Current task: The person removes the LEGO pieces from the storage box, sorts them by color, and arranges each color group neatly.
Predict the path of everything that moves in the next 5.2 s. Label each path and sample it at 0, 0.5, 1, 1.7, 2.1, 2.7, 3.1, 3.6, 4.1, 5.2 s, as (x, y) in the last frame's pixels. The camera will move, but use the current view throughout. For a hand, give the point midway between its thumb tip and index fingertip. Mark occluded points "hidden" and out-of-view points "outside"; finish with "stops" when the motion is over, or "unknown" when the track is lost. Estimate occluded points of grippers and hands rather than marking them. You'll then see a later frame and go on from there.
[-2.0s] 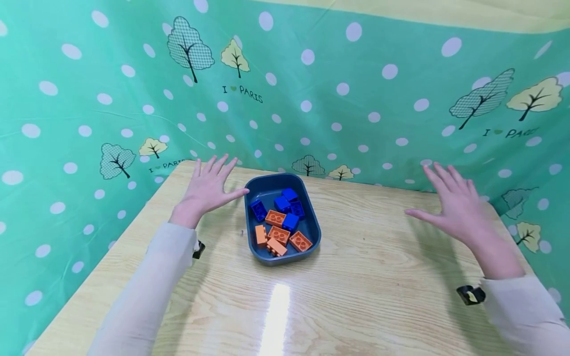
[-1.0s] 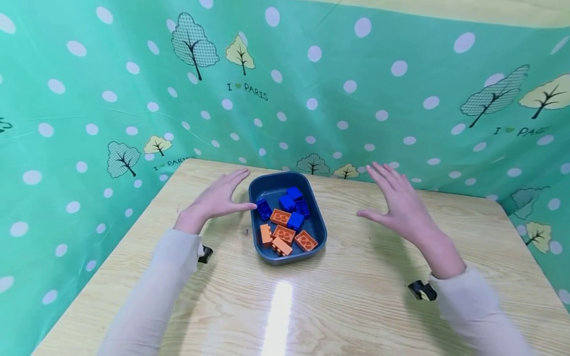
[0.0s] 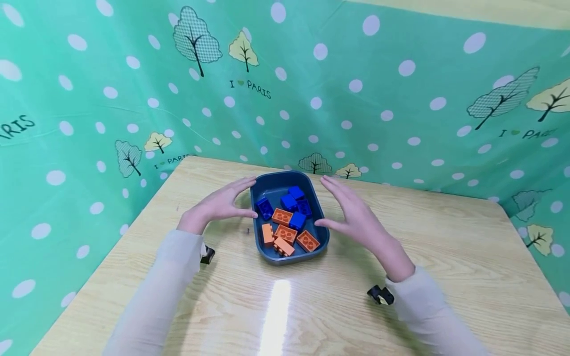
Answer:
orange LEGO brick: (268, 233) (268, 233) (268, 233) (268, 233) (267, 235) (268, 240) (269, 239) (270, 237) (278, 227) (355, 206)
right hand: (315, 200) (295, 203) (277, 210) (268, 229) (265, 233) (264, 239) (262, 238) (261, 233) (272, 219) (352, 198)

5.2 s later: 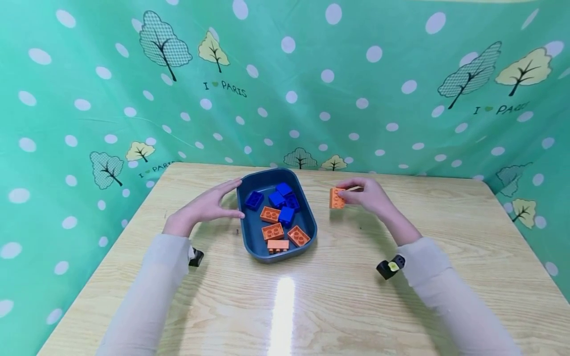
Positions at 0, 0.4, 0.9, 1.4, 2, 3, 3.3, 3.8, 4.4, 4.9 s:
right hand: (335, 191) (342, 193) (344, 195) (343, 193) (345, 185) (298, 197) (275, 219) (264, 241) (272, 250) (258, 246)

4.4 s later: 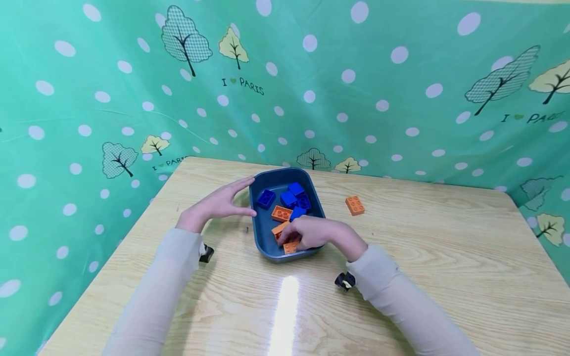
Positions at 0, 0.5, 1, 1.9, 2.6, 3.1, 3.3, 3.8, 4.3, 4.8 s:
orange LEGO brick: (292, 246) (282, 246) (270, 240) (292, 203) (367, 191) (367, 203) stops
right hand: (283, 251) (269, 247) (267, 242) (292, 202) (367, 193) (370, 204) (368, 204) (365, 193) (344, 185) (328, 182)

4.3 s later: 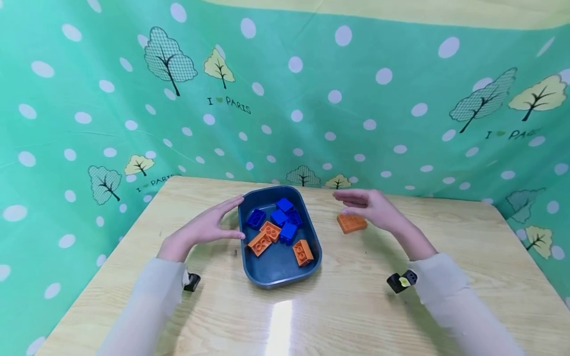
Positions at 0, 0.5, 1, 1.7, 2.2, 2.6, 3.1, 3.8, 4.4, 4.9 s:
orange LEGO brick: (260, 243) (260, 243) (260, 243) (258, 246) (260, 246) (262, 248) (262, 251) (264, 238) (330, 199) (366, 203)
right hand: (335, 202) (318, 200) (270, 213) (257, 246) (255, 251) (262, 253) (261, 252) (265, 239) (332, 202) (369, 205)

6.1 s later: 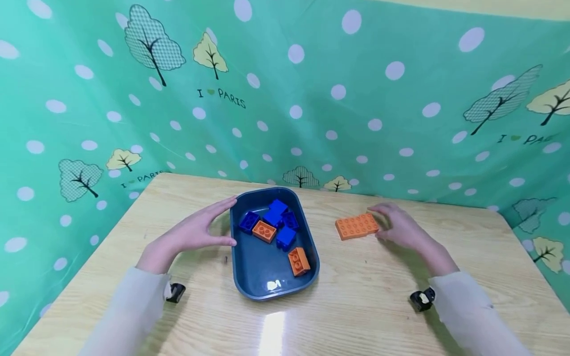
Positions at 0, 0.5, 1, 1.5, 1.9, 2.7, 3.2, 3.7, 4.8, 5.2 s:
orange LEGO brick: (264, 231) (264, 231) (264, 231) (264, 231) (261, 229) (263, 234) (249, 248) (247, 256) (349, 194) (382, 204)
right hand: (371, 221) (347, 201) (286, 209) (249, 228) (250, 229) (251, 233) (250, 252) (246, 255) (350, 196) (383, 205)

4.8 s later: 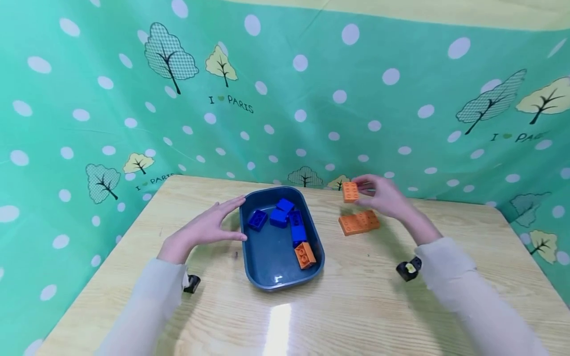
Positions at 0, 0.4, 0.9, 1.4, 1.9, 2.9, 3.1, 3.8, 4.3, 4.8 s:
orange LEGO brick: (350, 192) (380, 201) (382, 214) (383, 220) (379, 224) stops
orange LEGO brick: (305, 255) (305, 255) (305, 255) (305, 255) (305, 255) (297, 262) (292, 265) (278, 273) (275, 248) (343, 204)
right hand: (351, 193) (382, 202) (384, 216) (380, 222) (379, 219) (292, 258) (276, 257) (277, 273) (273, 250) (344, 206)

